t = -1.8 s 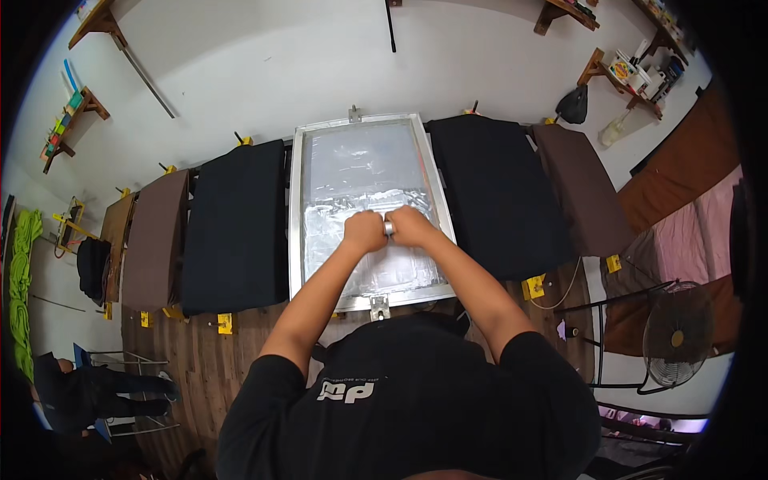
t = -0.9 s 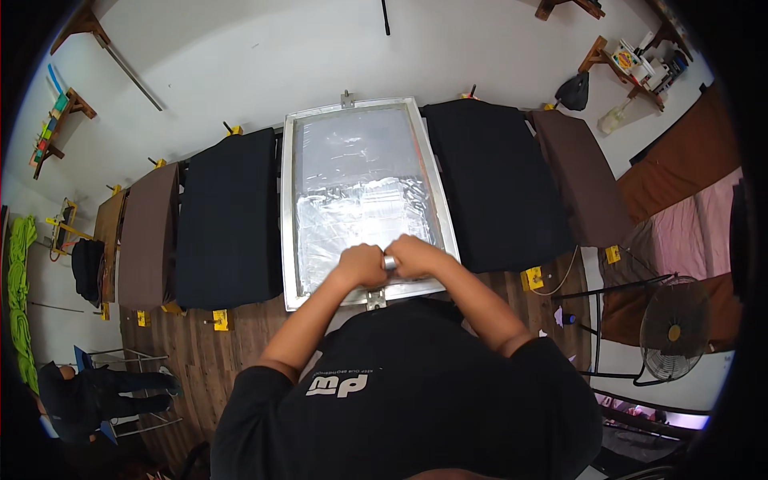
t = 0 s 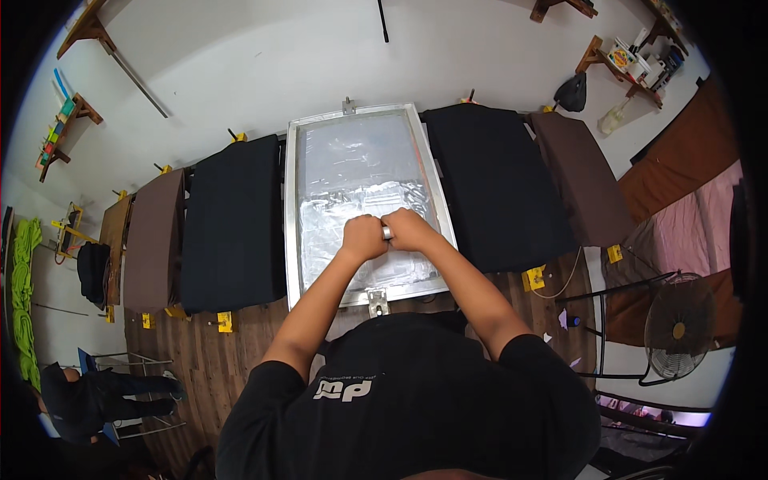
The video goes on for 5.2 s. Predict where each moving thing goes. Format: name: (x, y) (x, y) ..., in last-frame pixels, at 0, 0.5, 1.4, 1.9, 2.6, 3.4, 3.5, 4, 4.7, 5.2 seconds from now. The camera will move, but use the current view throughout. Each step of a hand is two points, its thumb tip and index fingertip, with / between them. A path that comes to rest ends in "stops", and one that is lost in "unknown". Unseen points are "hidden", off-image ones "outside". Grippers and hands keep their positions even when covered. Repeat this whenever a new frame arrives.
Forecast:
metal-handled squeegee: (386, 233) (394, 283) (389, 238) (394, 268) (394, 281) (393, 272) (397, 278) (390, 266) (390, 243) (392, 255)
left hand: (384, 238)/(379, 233) (388, 286)/(382, 281) (383, 244)/(377, 240) (391, 277)/(378, 271) (386, 281)/(384, 271) (387, 280)/(381, 274) (391, 288)/(384, 282) (383, 266)/(381, 259) (382, 252)/(375, 247) (386, 267)/(379, 265)
right hand: (394, 238)/(387, 229) (402, 284)/(398, 276) (398, 244)/(397, 238) (402, 277)/(403, 269) (403, 279)/(395, 270) (404, 277)/(400, 270) (406, 285)/(402, 277) (400, 264)/(395, 257) (399, 250)/(398, 245) (403, 264)/(402, 260)

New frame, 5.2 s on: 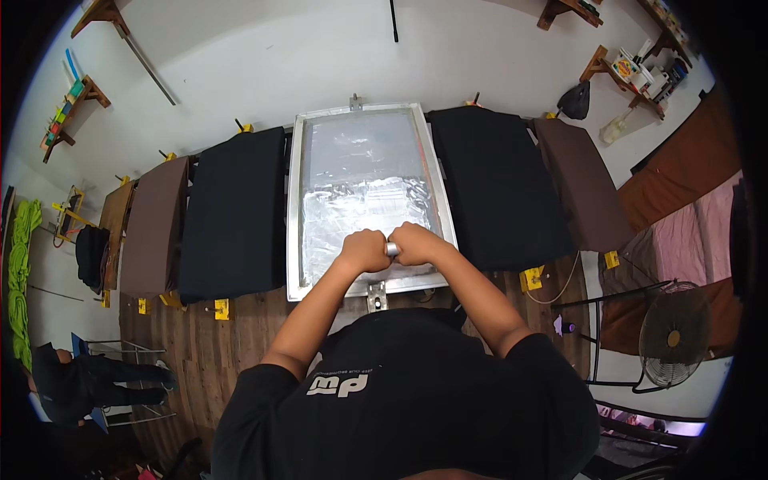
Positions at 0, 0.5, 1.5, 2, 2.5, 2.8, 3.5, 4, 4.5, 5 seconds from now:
metal-handled squeegee: (391, 248) (394, 268) (390, 235) (394, 246) (394, 271) (390, 245) (390, 230) (393, 277) (390, 255) (389, 232)
left hand: (385, 260)/(378, 258) (384, 274)/(380, 269) (384, 240)/(378, 234) (384, 254)/(380, 250) (388, 279)/(380, 273) (386, 250)/(379, 246) (385, 234)/(381, 229) (387, 284)/(382, 278) (384, 257)/(382, 249) (384, 236)/(378, 230)
right hand: (402, 258)/(401, 253) (403, 274)/(404, 269) (397, 245)/(397, 240) (403, 253)/(402, 248) (402, 277)/(401, 270) (401, 252)/(397, 246) (398, 236)/(394, 230) (401, 283)/(398, 275) (400, 255)/(396, 249) (396, 237)/(393, 229)

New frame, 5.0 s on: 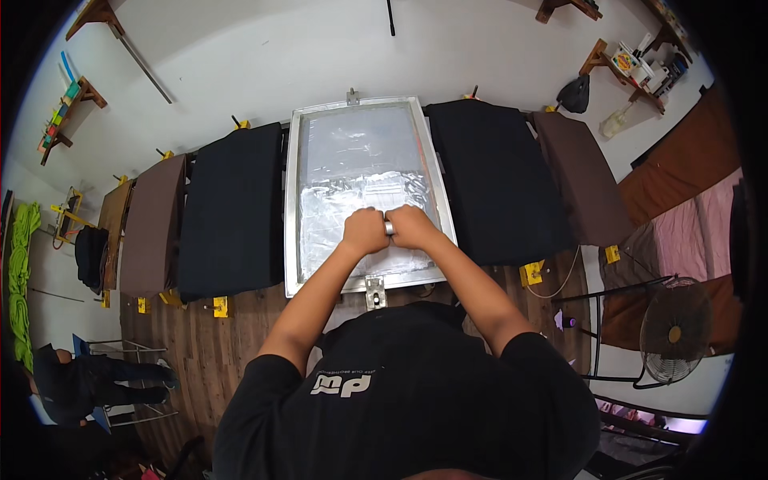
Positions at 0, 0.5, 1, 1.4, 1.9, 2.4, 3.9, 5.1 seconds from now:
metal-handled squeegee: (389, 228) (395, 266) (396, 270) (389, 218) (395, 263) (393, 254) (392, 270) (393, 279)
left hand: (384, 232)/(378, 226) (389, 277)/(381, 271) (389, 275)/(386, 264) (383, 230)/(377, 225) (392, 273)/(380, 267) (388, 260)/(384, 250) (387, 276)/(382, 267) (391, 293)/(385, 276)
right hand: (396, 233)/(393, 226) (404, 275)/(402, 266) (404, 272)/(400, 264) (395, 229)/(393, 221) (401, 272)/(401, 263) (403, 257)/(396, 250) (401, 274)/(397, 267) (401, 291)/(397, 276)

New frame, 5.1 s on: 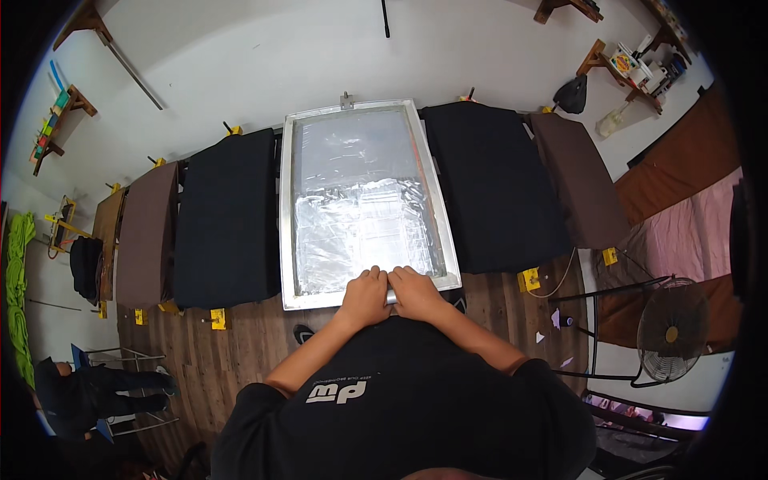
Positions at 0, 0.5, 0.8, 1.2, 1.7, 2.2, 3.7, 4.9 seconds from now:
left hand: (389, 303)/(382, 286) (342, 262)/(325, 250) (292, 274)/(283, 292) (281, 271)/(276, 290) (279, 270)/(275, 289) (281, 270)/(276, 290) (287, 275)/(283, 294) (330, 257)/(316, 278)
right hand: (399, 301)/(394, 285) (415, 292)/(414, 266) (452, 262)/(455, 273) (464, 254)/(464, 270) stops

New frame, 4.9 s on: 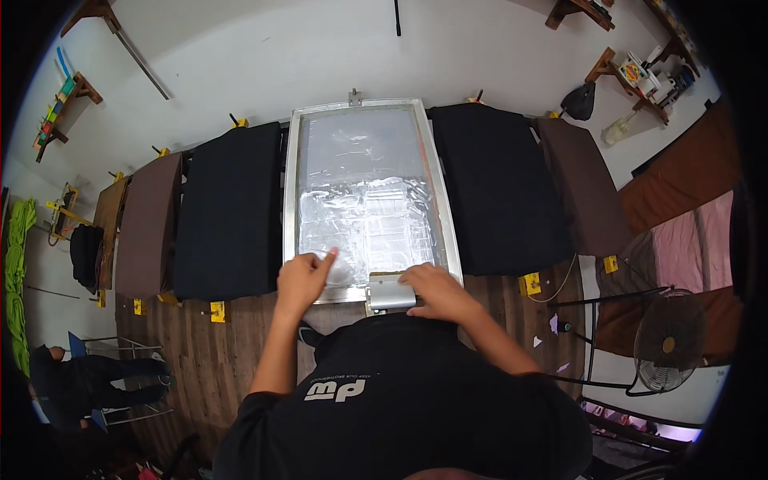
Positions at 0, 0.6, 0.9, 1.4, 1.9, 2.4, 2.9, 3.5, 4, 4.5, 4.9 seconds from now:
metal-handled squeegee: (392, 292) (386, 261) (387, 237) (389, 268) (390, 276) (391, 280) (388, 262) (397, 280) (391, 284) stops
left hand: (334, 253)/(318, 274) (382, 270)/(375, 260) (381, 251)/(373, 244) (386, 276)/(379, 269) (386, 283)/(380, 274) (388, 282)/(383, 272) (387, 266)/(381, 256) (396, 286)/(389, 278) (393, 288)/(385, 278) (391, 291)/(385, 281) (387, 292)/(380, 281)
right hand: (412, 308)/(405, 280) (392, 269)/(392, 258) (397, 250)/(397, 242) (397, 275)/(398, 266) (399, 282)/(399, 274) (395, 284)/(396, 272) (391, 267)/(395, 257) (400, 287)/(403, 280) (396, 289)/(399, 282) stops

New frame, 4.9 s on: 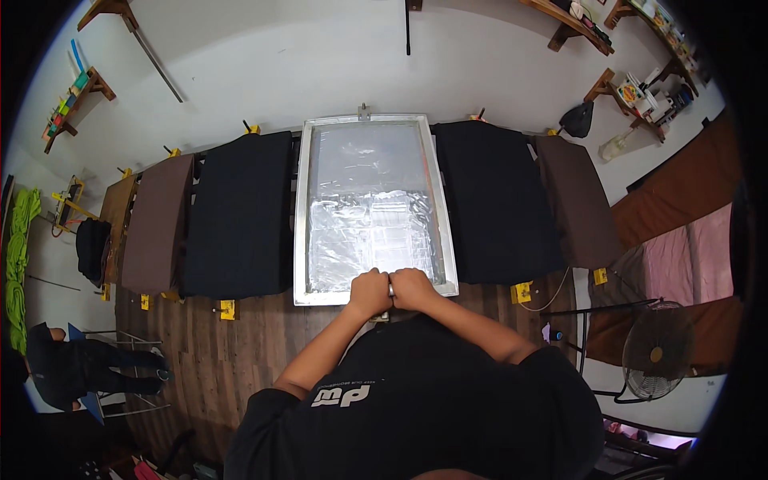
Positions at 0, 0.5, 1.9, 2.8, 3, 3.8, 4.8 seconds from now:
metal-handled squeegee: (391, 289) (392, 291) (392, 263) (393, 276) (390, 251) (394, 279) (396, 273)
left hand: (390, 296)/(384, 285) (390, 295)/(383, 285) (389, 271)/(383, 265) (388, 281)/(383, 276) (386, 258)/(382, 253) (397, 304)/(382, 282) (389, 282)/(384, 275)
right hand: (396, 297)/(397, 288) (396, 297)/(397, 288) (400, 270)/(399, 261) (402, 281)/(401, 275) (399, 258)/(398, 253) (400, 289)/(402, 280) (403, 281)/(403, 273)

